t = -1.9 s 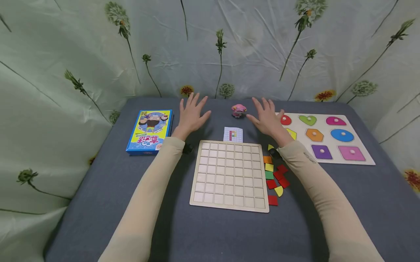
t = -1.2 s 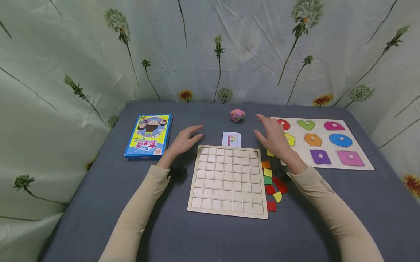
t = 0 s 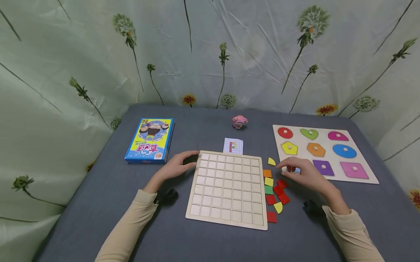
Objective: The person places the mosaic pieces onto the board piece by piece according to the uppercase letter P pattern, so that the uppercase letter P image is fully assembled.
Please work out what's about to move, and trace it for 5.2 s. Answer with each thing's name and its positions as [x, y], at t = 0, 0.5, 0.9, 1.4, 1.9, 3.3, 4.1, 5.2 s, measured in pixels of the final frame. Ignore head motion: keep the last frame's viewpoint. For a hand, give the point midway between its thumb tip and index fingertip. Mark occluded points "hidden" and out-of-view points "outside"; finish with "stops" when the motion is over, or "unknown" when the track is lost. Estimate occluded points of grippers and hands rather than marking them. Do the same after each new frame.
red square mosaic tile: [282, 184] [282, 184] [283, 185] [283, 184] [284, 181] [272, 177] [254, 174] [236, 172]
left hand: [196, 159] [196, 167] [196, 169] unknown
right hand: [279, 172] [280, 183] [280, 187] [281, 188] [280, 186] [269, 180] [251, 177] [232, 174]

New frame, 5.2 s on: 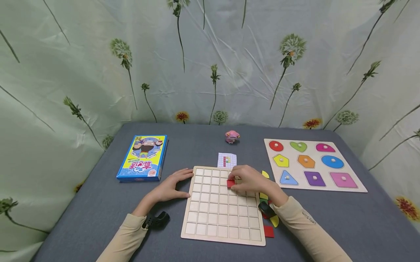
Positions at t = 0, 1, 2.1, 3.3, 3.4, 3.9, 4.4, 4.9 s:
red square mosaic tile: [231, 184] [220, 181] [216, 177] stops
right hand: [227, 186] [217, 183] [217, 178] [254, 186] [256, 188] [268, 198] [273, 204] [273, 204]

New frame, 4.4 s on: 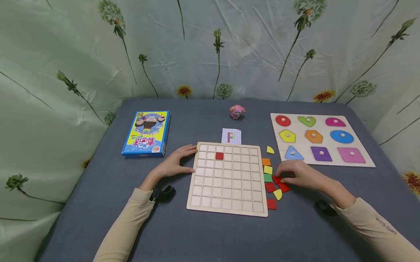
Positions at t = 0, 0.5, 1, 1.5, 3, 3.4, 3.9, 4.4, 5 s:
red square mosaic tile: [277, 180] [277, 179] [276, 178] [276, 178] [258, 170] [249, 169] [242, 168] [235, 168] [226, 168]
right hand: [277, 182] [277, 182] [275, 181] [275, 181] [256, 173] [248, 172] [240, 171] [233, 170] [225, 170]

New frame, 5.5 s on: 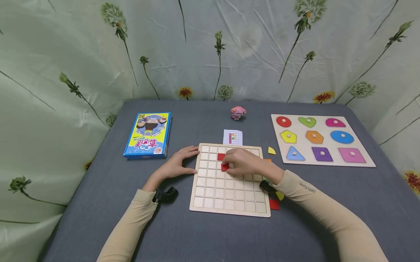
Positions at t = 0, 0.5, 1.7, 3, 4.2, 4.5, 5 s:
right hand: [223, 169] [220, 168] [224, 166] [256, 174] [271, 189] stops

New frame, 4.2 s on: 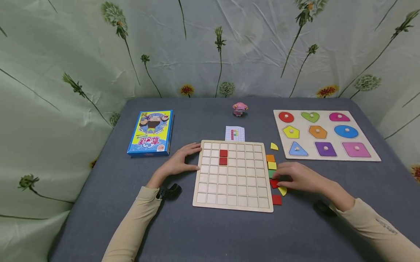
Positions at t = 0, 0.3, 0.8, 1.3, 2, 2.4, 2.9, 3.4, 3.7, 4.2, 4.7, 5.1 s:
red square mosaic tile: [274, 183] [275, 184] [274, 183] [275, 182] [267, 178] [260, 178] [252, 176] [245, 172] [240, 171] [234, 171] [229, 171] [226, 171]
right hand: [273, 185] [273, 187] [273, 187] [274, 186] [266, 182] [258, 181] [250, 178] [243, 175] [238, 173] [231, 173] [227, 173] [224, 174]

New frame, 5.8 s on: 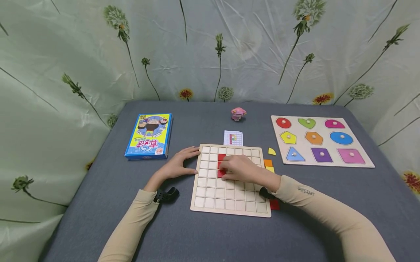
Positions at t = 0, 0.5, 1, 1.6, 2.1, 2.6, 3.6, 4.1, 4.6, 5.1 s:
red square mosaic tile: [274, 206] [274, 206] [274, 206] [274, 206] [274, 206] [274, 206] [275, 202] [273, 197] [265, 194] [252, 191]
right hand: [219, 176] [220, 176] [231, 179] [245, 182] [258, 182] [265, 192] [272, 206] [270, 201] [262, 197] [249, 194]

